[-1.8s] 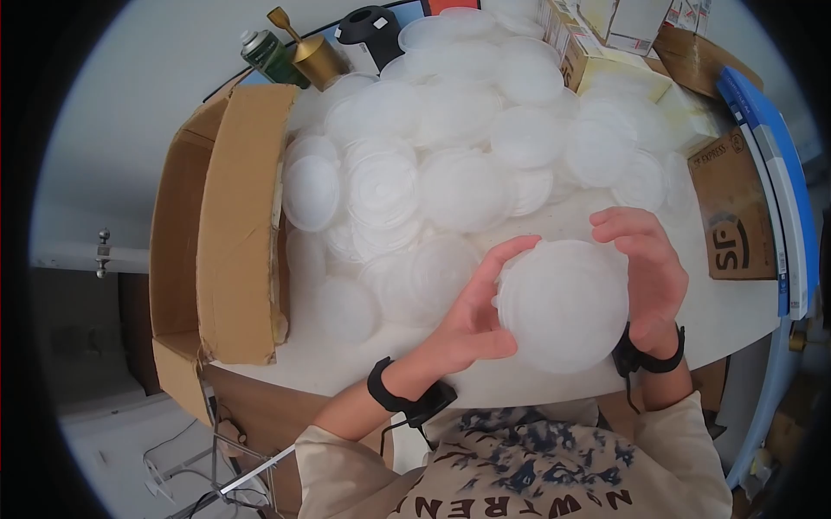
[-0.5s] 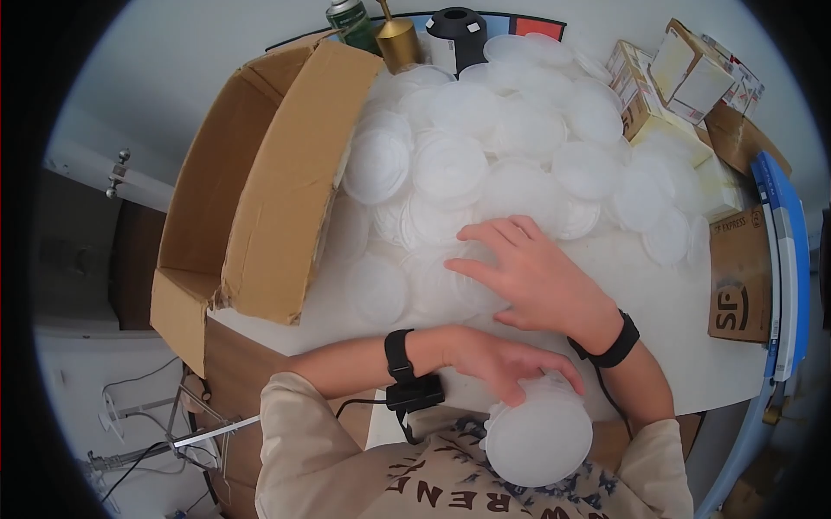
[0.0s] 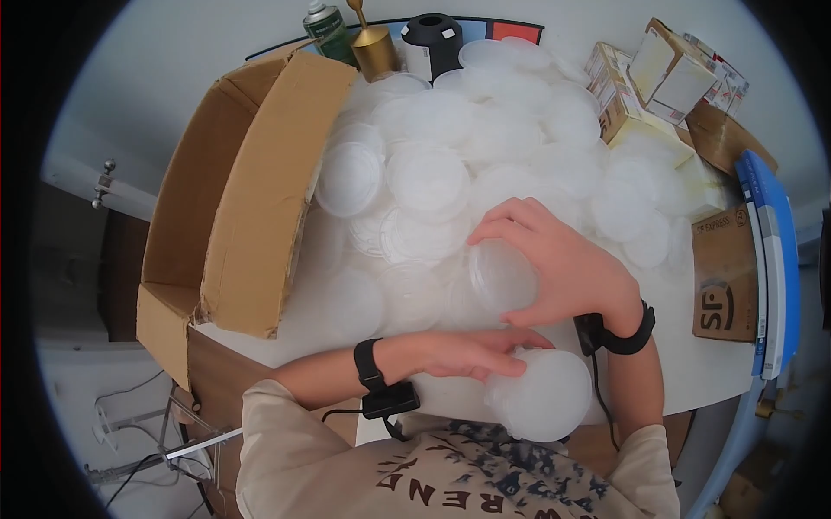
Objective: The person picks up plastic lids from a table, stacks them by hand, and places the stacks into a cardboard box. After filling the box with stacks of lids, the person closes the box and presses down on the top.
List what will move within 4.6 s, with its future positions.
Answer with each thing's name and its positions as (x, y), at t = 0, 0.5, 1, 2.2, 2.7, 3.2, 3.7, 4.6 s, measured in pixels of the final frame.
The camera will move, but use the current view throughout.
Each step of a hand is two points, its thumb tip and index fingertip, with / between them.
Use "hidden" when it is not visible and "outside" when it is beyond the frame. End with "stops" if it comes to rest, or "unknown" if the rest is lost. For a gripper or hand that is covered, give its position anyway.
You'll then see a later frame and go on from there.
stack of translucent plastic lids: (540, 393) (552, 341) (549, 314) (552, 311) (548, 314) (549, 314) (546, 322) (548, 380)
translucent round plastic lid: (503, 275) (593, 265) (568, 308) (572, 304) (558, 309) (554, 310) (551, 321) hidden
left hand: (526, 372)/(546, 355) (527, 328)/(545, 298) (520, 312)/(527, 262) (519, 325)/(523, 255) (519, 325)/(524, 255) (517, 330)/(522, 257) (512, 346)/(525, 264) (513, 387)/(550, 327)
right hand: (515, 308)/(482, 245) (603, 320)/(570, 212) (574, 346)/(558, 269) (583, 359)/(550, 268) (578, 361)/(531, 286) (571, 361)/(526, 291) (571, 376)/(525, 306) (565, 283)/(547, 224)

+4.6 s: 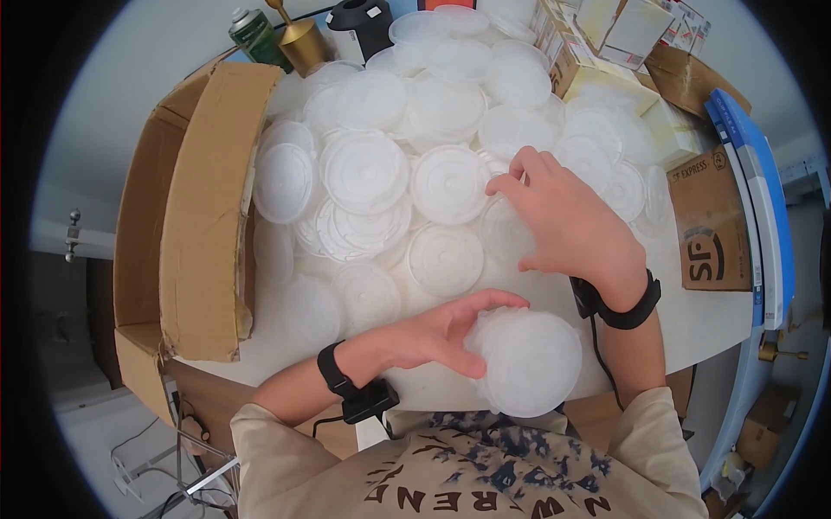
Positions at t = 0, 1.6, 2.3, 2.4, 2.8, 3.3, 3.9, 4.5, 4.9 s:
stack of translucent plastic lids: (526, 362) (526, 358) (526, 360) (526, 360) (526, 361) (520, 380) (514, 395) (522, 372) (525, 331)
translucent round plastic lid: (514, 234) (521, 268) (521, 268) (521, 268) (521, 268) (515, 272) (514, 275) (562, 249) (577, 306)
right hand: (532, 253)/(501, 191) (540, 242)/(546, 230) (542, 216)/(543, 217) (549, 201)/(551, 202) (574, 195)/(571, 172) (526, 273)/(511, 241) (515, 290)/(500, 259) (580, 281)/(549, 212) (599, 351)/(547, 260)

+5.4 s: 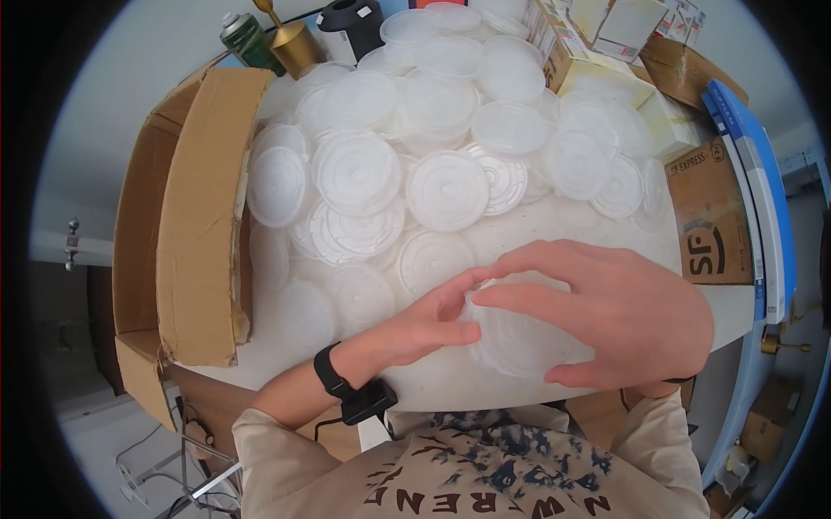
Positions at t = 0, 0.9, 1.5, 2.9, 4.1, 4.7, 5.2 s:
stack of translucent plastic lids: (522, 327) (521, 331) (513, 393) (516, 334) (491, 300) stops
translucent round plastic lid: (436, 265) (436, 265) (435, 268) (521, 197) (494, 250) (492, 253) (491, 260)
left hand: (486, 328)/(506, 271) (482, 327)/(508, 273) (460, 408)/(530, 333) (458, 373)/(516, 295) (418, 247)/(496, 265) (422, 273)/(490, 265) (426, 274)/(494, 261)
right hand: (565, 372)/(495, 304) (559, 372)/(497, 312) (458, 306)/(419, 269) (554, 266)/(498, 157) (533, 284)/(477, 243) (525, 280)/(481, 230) (532, 291)/(476, 244)

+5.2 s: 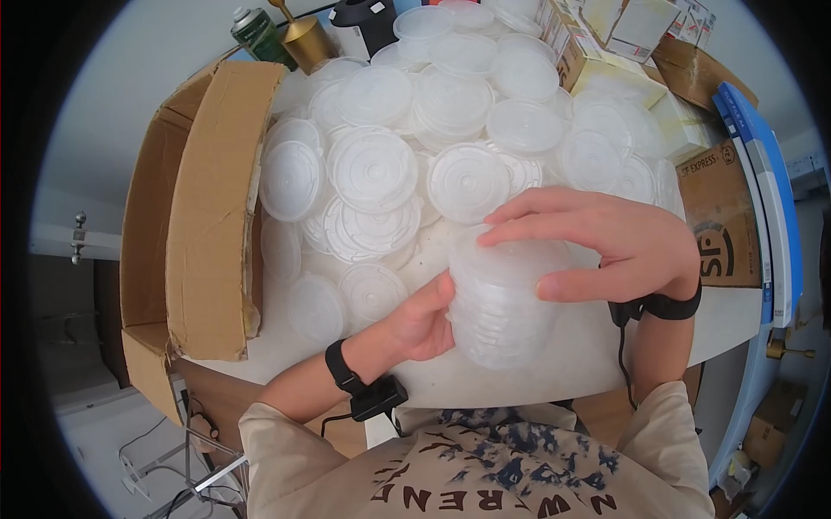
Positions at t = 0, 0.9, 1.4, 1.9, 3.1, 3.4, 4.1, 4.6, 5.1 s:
stack of translucent plastic lids: (504, 301) (518, 315) (527, 352) (525, 344) (516, 328) (517, 329) (506, 320) (512, 325) (515, 332)
translucent round plastic lid: (509, 257) (523, 284) hidden hidden hidden hidden hidden hidden hidden
translucent round plastic lid: (469, 182) (469, 182) (469, 182) (478, 195) (528, 296) (531, 302) (522, 280) (529, 283) (534, 294)
left hand: (443, 270)/(509, 258) (460, 296)/(511, 271) (472, 352)/(526, 299) (465, 336)/(519, 296) (456, 294)/(511, 287) (451, 292)/(510, 282) (435, 272)/(509, 277) (448, 277)/(511, 281) (452, 288)/(512, 292)
right hand: (548, 289)/(493, 241) (553, 312)/(512, 261) (490, 229)/(449, 165) (495, 229)/(452, 154) (560, 358)/(475, 259) (571, 357)/(476, 256) (552, 320)/(483, 246) (553, 322)/(485, 253) (559, 333)/(493, 268)

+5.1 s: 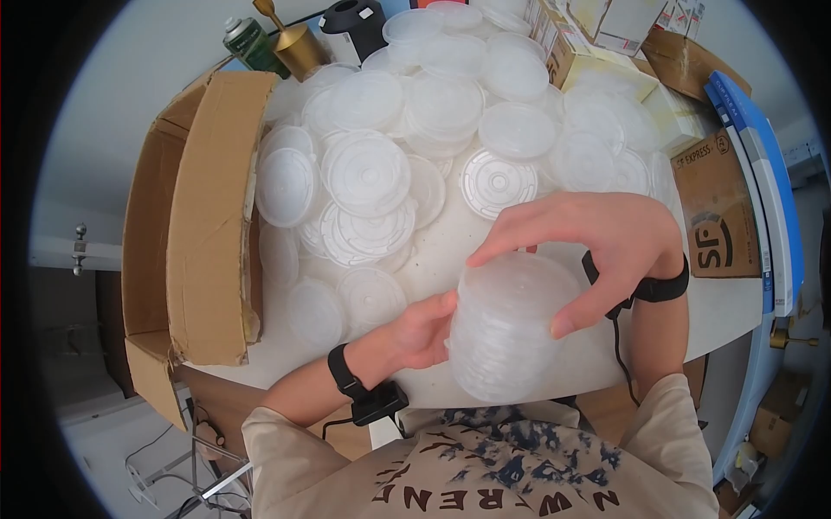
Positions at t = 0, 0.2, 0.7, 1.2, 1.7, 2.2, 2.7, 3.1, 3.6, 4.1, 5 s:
stack of translucent plastic lids: (510, 330) (509, 329) (472, 307) (478, 295) (533, 291) (526, 269) (311, 226) (93, 169) (182, 163) (189, 161) (194, 150)
left hand: (446, 288)/(508, 291) (438, 280)/(505, 284) (400, 247)/(489, 254) (382, 224)/(487, 224) (349, 279)/(420, 155) (526, 387)/(404, 101) (358, 333)/(262, 145) (104, 168)/(85, 158) (193, 203)/(175, 130) (217, 184)/(169, 156) (196, 165)/(189, 144)
right hand: (552, 329)/(485, 267) (545, 325)/(481, 266) (558, 385)/(461, 255) (553, 323)/(442, 244) (585, 342)/(541, 216) (576, 316)/(583, 286) (582, 315)/(571, 111) (570, 280)/(529, 151) (576, 260)/(539, 140) (576, 242)/(540, 131) (576, 243)/(545, 132)

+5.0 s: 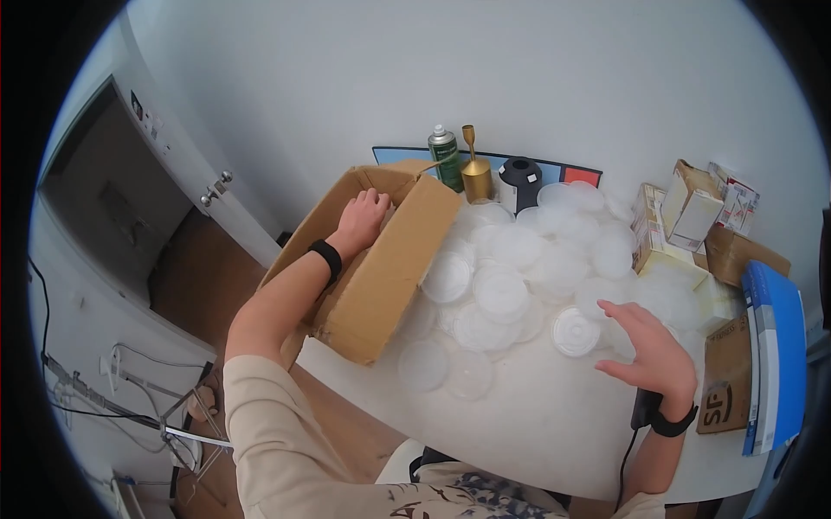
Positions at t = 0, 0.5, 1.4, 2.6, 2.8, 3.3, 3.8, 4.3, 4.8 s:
translucent round plastic lid: hidden hidden hidden (608, 288) (598, 290) (574, 303) (580, 304) (573, 308) (546, 304)
left hand: (379, 219)/(382, 202) (369, 218)/(367, 193) (570, 279)/(586, 282) (562, 311)/(566, 297) (566, 310)/(567, 281) (564, 316)/(566, 279) (567, 317)/(565, 279) (545, 305)/(567, 284) (520, 287)/(549, 269)
right hand: (604, 368)/(606, 304) (604, 375)/(606, 309) (601, 353)/(604, 302) (604, 311)/(618, 269) (598, 318)/(610, 265) (578, 337)/(585, 276) (581, 338)/(590, 279) (578, 339)/(585, 281) (584, 344)/(591, 287)

